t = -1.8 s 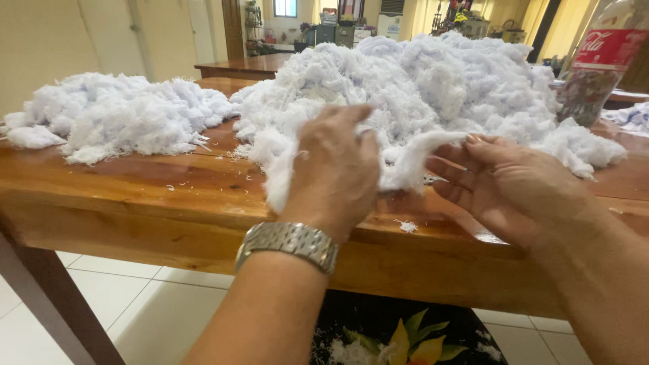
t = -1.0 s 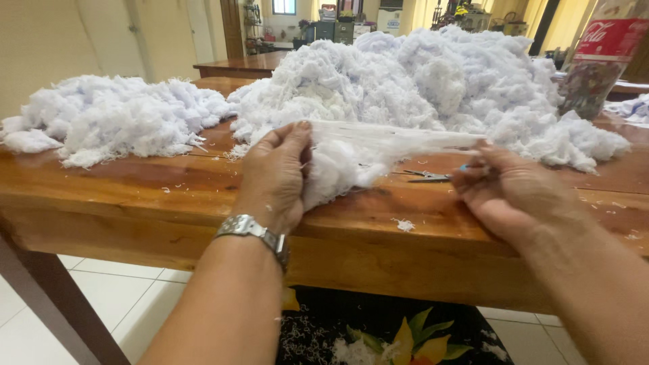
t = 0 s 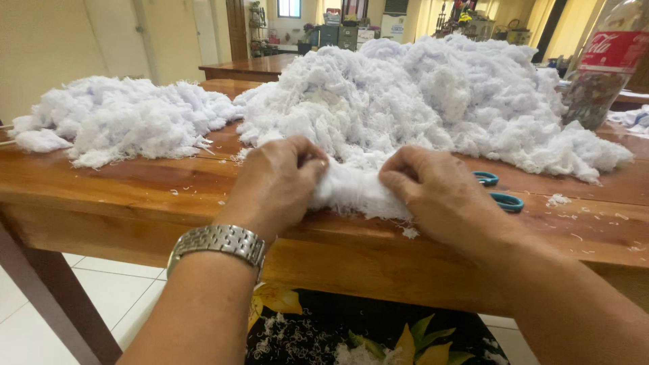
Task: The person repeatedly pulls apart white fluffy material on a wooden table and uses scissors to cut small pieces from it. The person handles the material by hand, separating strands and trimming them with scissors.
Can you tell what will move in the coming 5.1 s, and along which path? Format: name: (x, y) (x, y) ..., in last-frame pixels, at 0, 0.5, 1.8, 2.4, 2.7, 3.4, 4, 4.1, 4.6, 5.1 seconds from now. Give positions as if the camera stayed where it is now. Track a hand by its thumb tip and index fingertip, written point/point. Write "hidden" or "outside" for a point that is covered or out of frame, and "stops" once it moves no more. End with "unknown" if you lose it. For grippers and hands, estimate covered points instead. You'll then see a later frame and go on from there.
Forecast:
white fiber clump: (355, 190) (364, 182) (376, 189) (373, 171) (392, 178) (353, 173) (372, 159) (372, 165) (384, 177) (360, 174)
left hand: (320, 165)/(322, 170) (345, 134)/(347, 138) (370, 154)/(365, 156) (263, 149)/(261, 144) (385, 176)/(382, 168) (291, 144)/(297, 145) (251, 141)/(246, 137) (267, 147)/(262, 139) (373, 156)/(375, 160) (325, 152)/(328, 170)
right hand: (384, 178)/(384, 183) (385, 177)/(388, 181) (403, 181)/(392, 163) (503, 151)/(494, 162) (414, 148)/(404, 145) (460, 159)/(452, 154) (505, 150)/(496, 148) (490, 156)/(484, 153) (415, 171)/(411, 171) (422, 151)/(413, 164)

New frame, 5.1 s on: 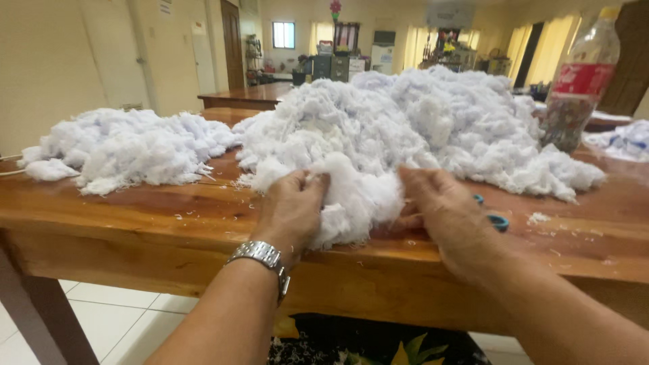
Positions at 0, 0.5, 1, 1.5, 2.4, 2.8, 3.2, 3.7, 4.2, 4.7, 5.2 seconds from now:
white fiber clump: (353, 198) (356, 195) (362, 200) (381, 185) (374, 185) (389, 181) (383, 168) (379, 184) (399, 177) (402, 187) (428, 178)
left hand: (321, 177)/(323, 194) (301, 172)/(292, 178) (303, 173)/(292, 171) (317, 173)/(312, 175) (283, 165)/(281, 167) (355, 159)/(351, 150) (324, 148)/(320, 148) (374, 137)/(374, 133) (308, 143)/(309, 140) (387, 162)/(383, 166) (318, 145)/(314, 154)
right hand: (410, 176)/(403, 188) (434, 179)/(423, 180) (433, 163)/(417, 173) (479, 159)/(476, 162) (499, 156)/(492, 157) (437, 149)/(419, 150) (447, 128)/(437, 132) (399, 143)/(378, 149) (451, 139)/(443, 140) (408, 154)/(391, 159) (438, 148)/(431, 144)

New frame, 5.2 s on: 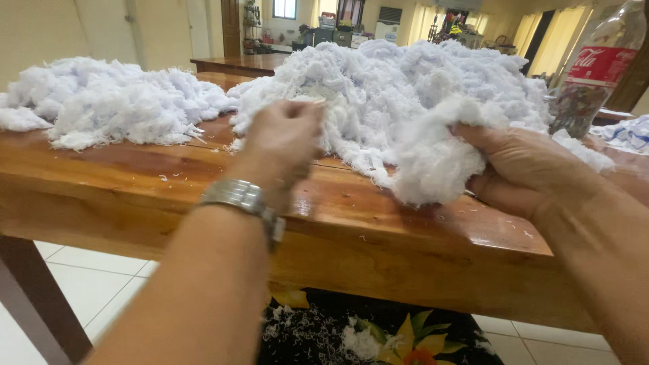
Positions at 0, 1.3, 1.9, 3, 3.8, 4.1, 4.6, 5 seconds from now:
white fiber clump: (436, 154) (368, 144) (257, 141) (115, 118) hidden hidden hidden hidden
stringy white fiber clump: hidden hidden hidden hidden (348, 185) (412, 172) (385, 171) (387, 169)
left hand: (320, 110)/(315, 121) (287, 112)/(290, 122) (249, 137)/(244, 124) (134, 133)/(130, 114) (341, 119)/(341, 145) (396, 132)/(389, 137) (316, 147)/(325, 155) (240, 129)/(248, 132)
right hand: (452, 121)/(443, 118) (461, 135)/(459, 131) (265, 132)/(249, 120) (368, 162)/(374, 169) (368, 205)/(373, 211) (441, 117)/(417, 147) (448, 153)/(420, 151) (455, 151)/(429, 142)

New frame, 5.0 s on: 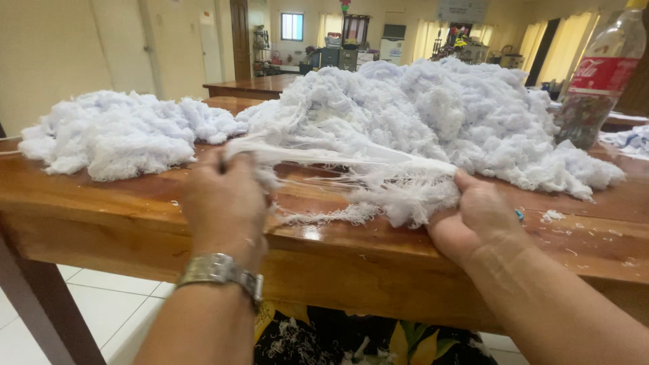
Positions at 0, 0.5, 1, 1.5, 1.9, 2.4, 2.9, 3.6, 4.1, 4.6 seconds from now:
stringy white fiber clump: (390, 185) (418, 187) (447, 166) (404, 204) (410, 182) (400, 189) (394, 189) (385, 196) (376, 203) (378, 194)
left hand: (250, 150)/(257, 153) (367, 172)/(358, 180) (404, 146)/(412, 145) (369, 173)/(364, 167) (284, 148)/(291, 142) (351, 161)/(352, 160) (347, 163)/(345, 162) (369, 175)/(363, 181) (361, 183)/(356, 181) (345, 166)/(341, 162)
right hand: (458, 166)/(433, 157) (440, 161)/(414, 158) (490, 139)/(476, 146) (418, 184)/(401, 196) (458, 157)/(439, 149) (453, 158)/(432, 150) (435, 161)/(425, 166) (381, 194)/(395, 175) (385, 180)/(399, 190) (395, 168)/(402, 171)

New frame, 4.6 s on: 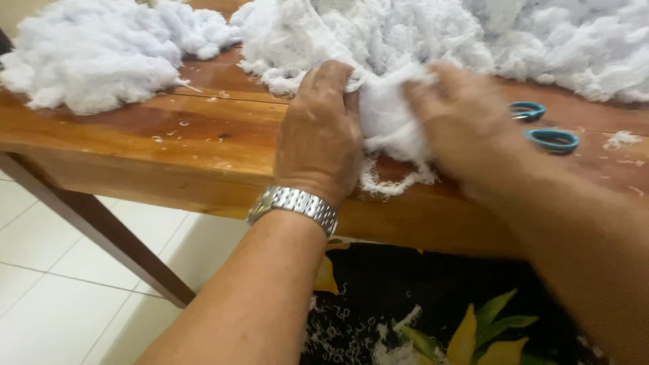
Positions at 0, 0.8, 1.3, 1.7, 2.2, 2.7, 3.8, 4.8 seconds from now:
stringy white fiber clump: (390, 122) (403, 137) (428, 144) (370, 79) (416, 101) (449, 72) (370, 89) (344, 87)
teal-handled scissors: (533, 126) (533, 126) (533, 126) (533, 126) (533, 126) hidden (525, 131) (646, 155)
left hand: (349, 90)/(345, 84) (303, 72)/(303, 84) (434, 114)/(423, 95) (278, 22)/(272, 36) (400, 127)/(383, 108) (408, 17)/outside (348, 38)/(353, 53) (262, 29)/(262, 26)
right hand: (413, 88)/(425, 90) (531, 115)/(515, 126) (457, 82)/(431, 89) (582, 61)/(564, 63) (495, 61)/(461, 58) (476, 44)/(445, 54) (530, 123)/(534, 131) outside/(626, 23)

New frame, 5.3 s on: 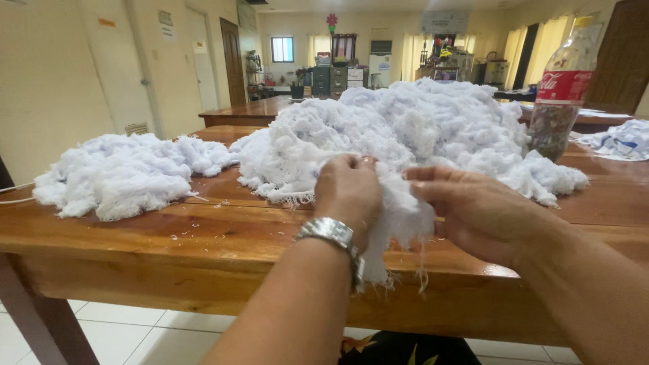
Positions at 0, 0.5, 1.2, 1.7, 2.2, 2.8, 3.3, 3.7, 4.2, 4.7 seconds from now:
stringy white fiber clump: (396, 218) (393, 232) (446, 231) (387, 225) (355, 219) (384, 234) (360, 254) (334, 267) (326, 268) (319, 268)
teal-handled scissors: (470, 222) (470, 222) (470, 222) (470, 222) (470, 222) (480, 213) (483, 210) (457, 221) (396, 203) (339, 192)
left hand: (375, 163)/(380, 178) (339, 171)/(343, 185) (305, 174)/(316, 170) (326, 158)/(333, 158) (332, 191)/(327, 203) (349, 170)/(369, 176) (330, 191)/(343, 195) (315, 194)/(322, 190) (316, 181)/(328, 189) (313, 181)/(325, 191)
right hand: (417, 184)/(403, 181) (391, 168)/(373, 173) (420, 171)/(400, 187) (404, 153)/(404, 163) (398, 127)/(395, 133) (377, 171)/(369, 185) (511, 216)/(502, 224) (477, 228)/(499, 236) (407, 238)/(425, 207) (352, 215)/(377, 187)

